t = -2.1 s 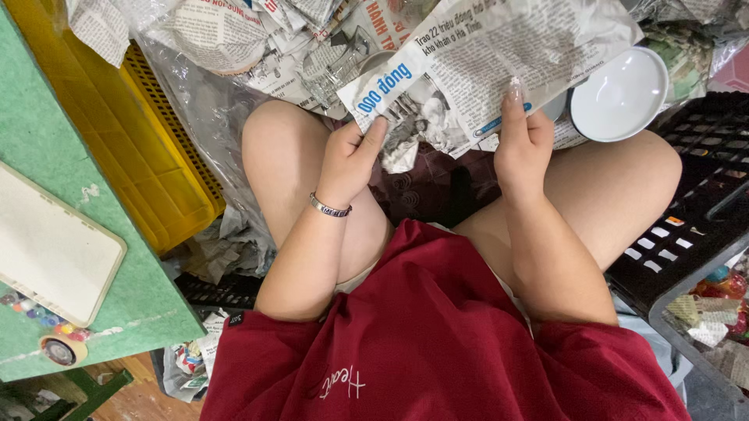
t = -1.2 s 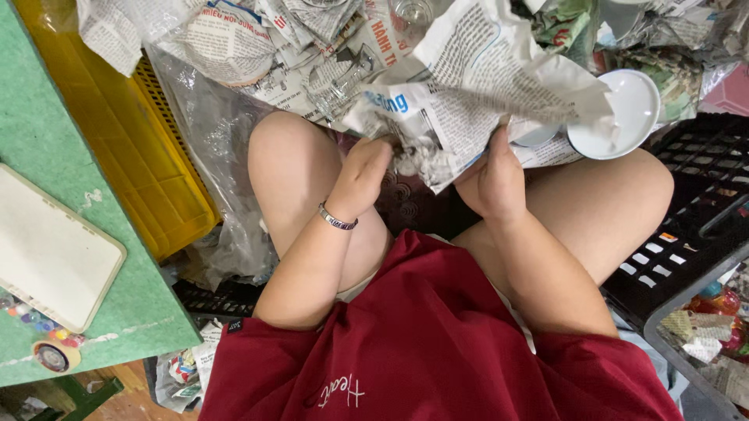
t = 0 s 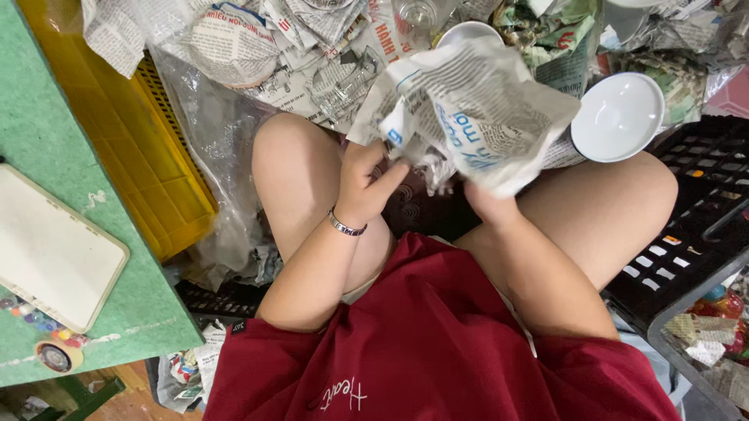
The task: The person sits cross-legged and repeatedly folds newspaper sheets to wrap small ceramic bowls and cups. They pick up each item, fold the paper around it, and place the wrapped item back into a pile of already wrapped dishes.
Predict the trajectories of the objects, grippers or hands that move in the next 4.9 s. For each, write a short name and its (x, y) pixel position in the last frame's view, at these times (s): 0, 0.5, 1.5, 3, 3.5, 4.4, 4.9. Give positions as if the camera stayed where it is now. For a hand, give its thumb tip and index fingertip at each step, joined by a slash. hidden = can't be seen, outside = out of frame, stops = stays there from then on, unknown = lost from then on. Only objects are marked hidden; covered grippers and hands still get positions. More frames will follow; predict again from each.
large newspaper sheet with blue headline: (462, 111) (475, 103) (485, 102) (502, 112) (563, 93) (540, 78) (532, 118)
small torn newspaper scrap: hidden hidden hidden (431, 181) (373, 128) outside hidden
left hand: (409, 164)/(401, 152) (384, 148)/(391, 134) (419, 173)/(393, 151) (422, 196)/(429, 174) (343, 140)/(353, 137) outside (534, 258)/(580, 225)
right hand: (462, 154)/(461, 136) (503, 133)/(484, 119) (518, 128)/(496, 130) (524, 127)/(516, 110) (627, 100)/(604, 76) (584, 95)/(563, 91) (570, 136)/(556, 126)

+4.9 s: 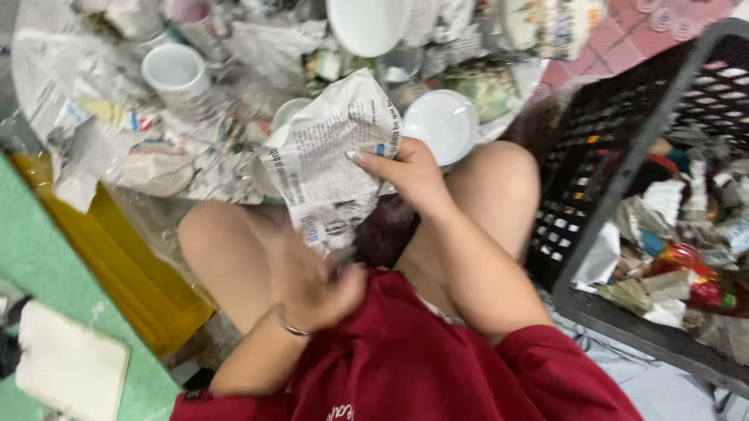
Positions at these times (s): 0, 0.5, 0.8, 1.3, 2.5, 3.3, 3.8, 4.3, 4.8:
large newspaper sheet with blue headline: (328, 158) (318, 189) (315, 209) (298, 200) (332, 201) (311, 198) (312, 209) (298, 240) (308, 237)
left hand: (358, 264)/(356, 230) (305, 200)/(304, 187) (287, 214)/(286, 192) (289, 215)/(243, 163) (303, 214)/(294, 192) (281, 212)/(260, 183) (267, 199)/(279, 181) (270, 237)/(263, 172) (291, 228)/(279, 176)
right hand: (361, 160)/(357, 155) (339, 187)/(337, 165) (343, 187)/(341, 185) (334, 197)/(332, 168) (355, 158)/(357, 163) (340, 192)/(337, 182) (347, 186)/(330, 186) (326, 199)/(301, 178) (339, 235)/(314, 232)

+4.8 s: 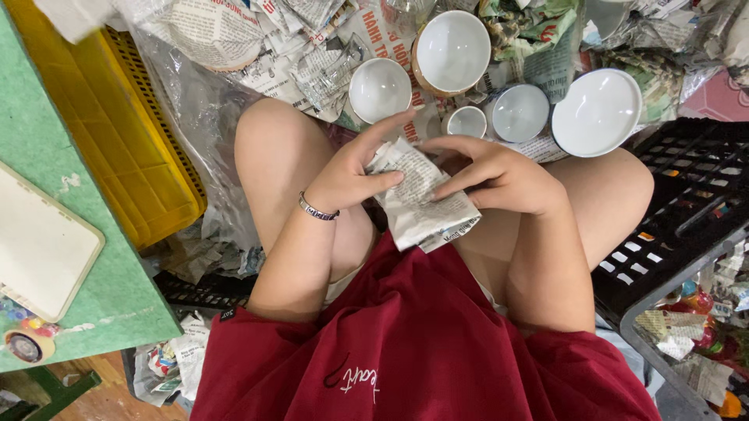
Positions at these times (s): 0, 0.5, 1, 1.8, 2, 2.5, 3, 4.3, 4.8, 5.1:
large newspaper sheet with blue headline: (421, 196) (417, 182) (424, 171) (422, 169) (418, 174) (289, 100) (258, 50) (304, 77) stops
left hand: (401, 179)/(408, 112) (400, 167)/(408, 115) (421, 186)/(433, 125) (418, 174)/(406, 100) (421, 190)/(423, 141) (310, 108)/(310, 97) (237, 71)/(242, 57) (327, 107)/(287, 50) (327, 99)/(278, 39) (325, 94)/(282, 31)
right hand: (458, 206)/(439, 195) (465, 210)/(434, 199) (439, 183)/(450, 168) (440, 157)/(445, 142) (441, 167)/(445, 153) (416, 160)/(420, 135) (305, 118)/(297, 97) (323, 98)/(304, 50) (327, 89)/(310, 65) (314, 108)/(297, 74)

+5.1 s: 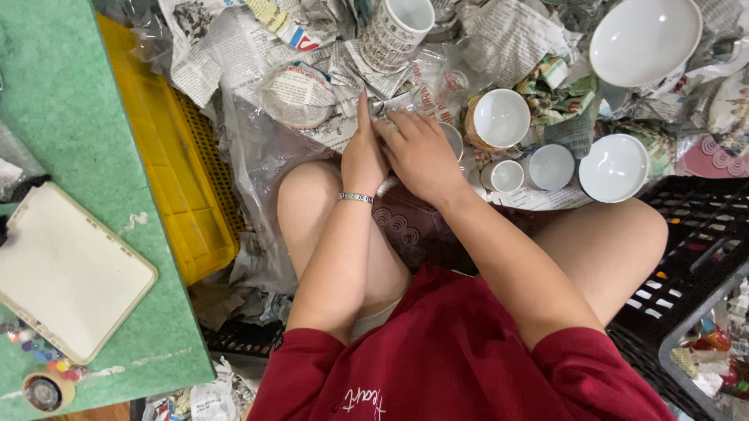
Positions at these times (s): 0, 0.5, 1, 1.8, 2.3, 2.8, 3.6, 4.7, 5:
large newspaper sheet with blue headline: (374, 120) (389, 111) stops
newspaper piece with red and blue lettering: (511, 37) (511, 37) (507, 17) (557, 19) (469, 154) (447, 161) (487, 164) (482, 189) (480, 167)
left hand: (382, 139)/(353, 89) (393, 130)/(371, 97) (392, 123)/(384, 102) (417, 153)/(423, 121) (447, 181)/(453, 169) (436, 169)/(443, 159) (468, 177)/(467, 163) (454, 174)/(470, 138) (452, 166)/(450, 126)
right hand: (389, 150)/(378, 122) (524, 57)/outside (524, 46)/(542, 31) (593, 71)/(617, 58) (481, 211)/(474, 206) (511, 210)/(508, 148) (503, 174)/(499, 195) (505, 190)/(500, 184) (531, 168)/(544, 141)

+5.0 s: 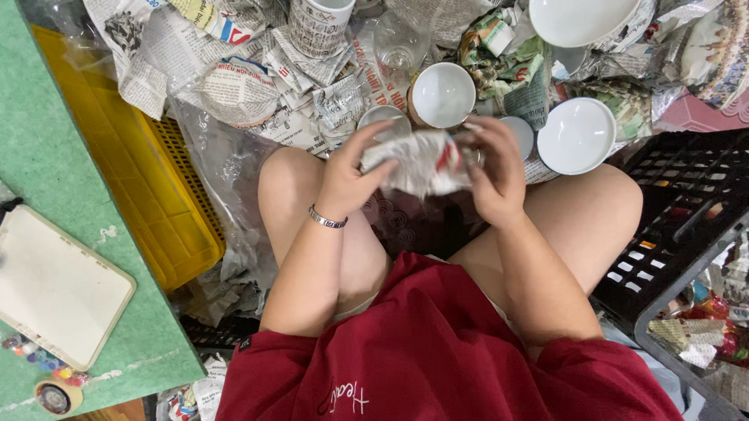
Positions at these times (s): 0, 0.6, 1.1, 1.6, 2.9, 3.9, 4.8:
newspaper piece with red and blue lettering: (419, 161) (428, 167) (424, 171) (429, 180) (270, 92) (319, 105) (314, 109)
clear drinking glass: (400, 44) (400, 44) (400, 44) (400, 44) (400, 44) (350, 67) (357, 77)
left hand: (395, 162)/(387, 120) (413, 188)/(420, 159) (411, 184)/(416, 164) (422, 184)/(428, 157) (254, 112)/(258, 95) (319, 98)/(316, 97) (317, 105)/(312, 97)
right hand: (471, 160)/(478, 131) (419, 192)/(450, 130) (433, 178)/(434, 156) (427, 187)/(436, 166) (317, 125)/(320, 94) (318, 100)/(295, 66) (342, 86)/(354, 75)

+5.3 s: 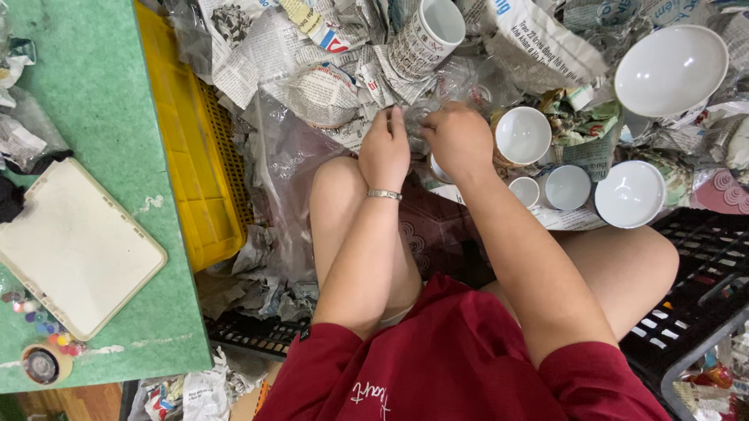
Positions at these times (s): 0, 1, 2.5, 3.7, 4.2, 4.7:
newspaper piece with red and blue lettering: (396, 120) (402, 114) hidden hidden (419, 122) (419, 122)
clear drinking glass: (442, 99) (465, 82) stops
crumpled newspaper piece with black headline: (541, 49) (533, 25) (551, 12) (484, 144) (466, 198) (463, 202)
pale yellow fluted ceramic bowl: hidden (571, 44) (600, 5) (594, 56) stops
left hand: (397, 115)/(397, 118) (408, 109)/(397, 97) (527, 32)/(526, 16) (467, 240)/(465, 221) (459, 254)/(483, 215) (460, 222)/(468, 203)
right hand: (422, 133)/(425, 125) (553, 73)/(565, 47) (605, 29)/(613, 8) (574, 188)/(584, 141) (533, 250)/(518, 181) (501, 208)/(495, 204)

